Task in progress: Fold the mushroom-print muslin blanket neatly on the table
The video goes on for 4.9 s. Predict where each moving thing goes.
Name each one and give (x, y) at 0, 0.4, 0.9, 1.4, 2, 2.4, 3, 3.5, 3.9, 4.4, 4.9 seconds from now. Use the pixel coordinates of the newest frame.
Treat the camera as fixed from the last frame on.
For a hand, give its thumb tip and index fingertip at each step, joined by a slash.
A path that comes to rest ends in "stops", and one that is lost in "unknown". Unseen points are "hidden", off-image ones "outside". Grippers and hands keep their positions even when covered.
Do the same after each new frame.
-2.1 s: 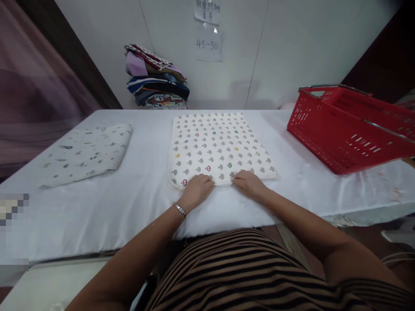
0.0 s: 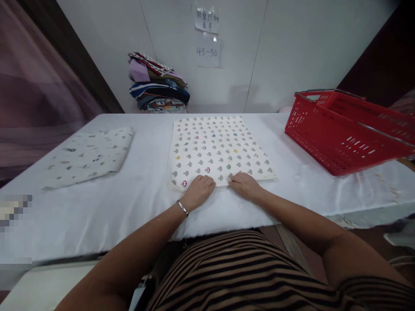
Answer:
left hand: (212, 184)/(212, 187) (217, 183)/(216, 180) (215, 168)/(214, 170) (212, 164)/(212, 167) (215, 187)/(213, 187) (215, 187)/(215, 186) (214, 187)/(215, 187) (210, 185)/(214, 187) (213, 182)/(213, 185) (208, 183)/(213, 184) (218, 185)/(220, 185)

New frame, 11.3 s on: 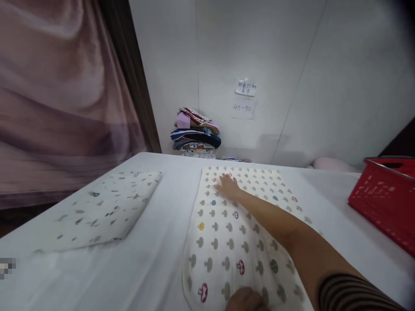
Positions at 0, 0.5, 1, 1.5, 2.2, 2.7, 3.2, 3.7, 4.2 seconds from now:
mushroom-print muslin blanket: (250, 212) (248, 215) (245, 212) (252, 215) (257, 222) (259, 219) (258, 219) (262, 224) (261, 222)
right hand: (216, 183)/(220, 176) (232, 179)/(238, 173) (241, 186)/(245, 179) (385, 286)/(375, 272) (369, 310)/outside (388, 307)/(382, 300) outside/(384, 310) outside outside/(317, 300)

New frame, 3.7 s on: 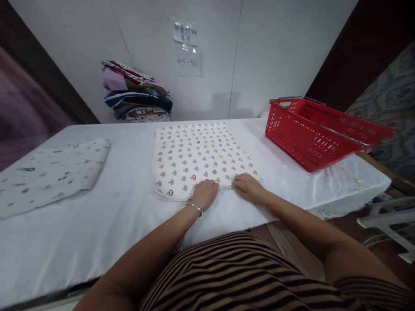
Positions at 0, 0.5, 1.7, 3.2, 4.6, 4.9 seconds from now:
left hand: (215, 189)/(217, 189) (215, 189)/(217, 187) (215, 189)/(215, 192) (213, 194)/(212, 194) (198, 200)/(201, 200) (189, 203)/(189, 202)
right hand: (237, 188)/(232, 186) (238, 183)/(232, 181) (235, 186)/(229, 186) (262, 170)/(263, 175) (260, 176)/(263, 175) unknown

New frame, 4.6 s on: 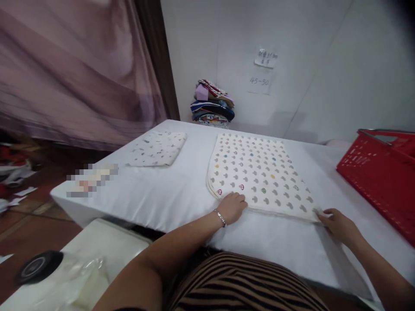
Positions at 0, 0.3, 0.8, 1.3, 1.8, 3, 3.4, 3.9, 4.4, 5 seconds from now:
mushroom-print muslin blanket: (254, 168) (254, 167) (253, 168) (252, 168) (250, 167) (247, 166) stops
left hand: (242, 208)/(244, 208) (234, 206)/(234, 205) (205, 181)/(207, 182) (211, 180)/(210, 184) (210, 180)/(210, 184) (210, 181)/(209, 184) (209, 181)/(209, 184) (209, 181)/(209, 184) stops

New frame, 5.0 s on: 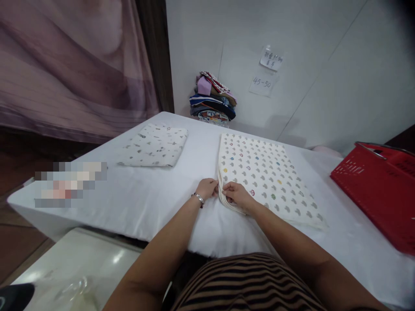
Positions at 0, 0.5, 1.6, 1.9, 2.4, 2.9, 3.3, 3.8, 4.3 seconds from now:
left hand: (218, 181)/(219, 188) (219, 184)/(220, 187) (220, 185)/(221, 188) (220, 188)/(221, 187) (222, 185)/(220, 187) (218, 189)/(217, 189) (216, 189)/(215, 189) stops
right hand: (222, 192)/(224, 190) (221, 194)/(224, 190) (223, 192)/(224, 189) (224, 192)/(225, 188) (222, 193)/(223, 186) (229, 184)/(224, 179) (223, 178)/(221, 171) (222, 167)/(225, 160) (227, 159)/(230, 155)

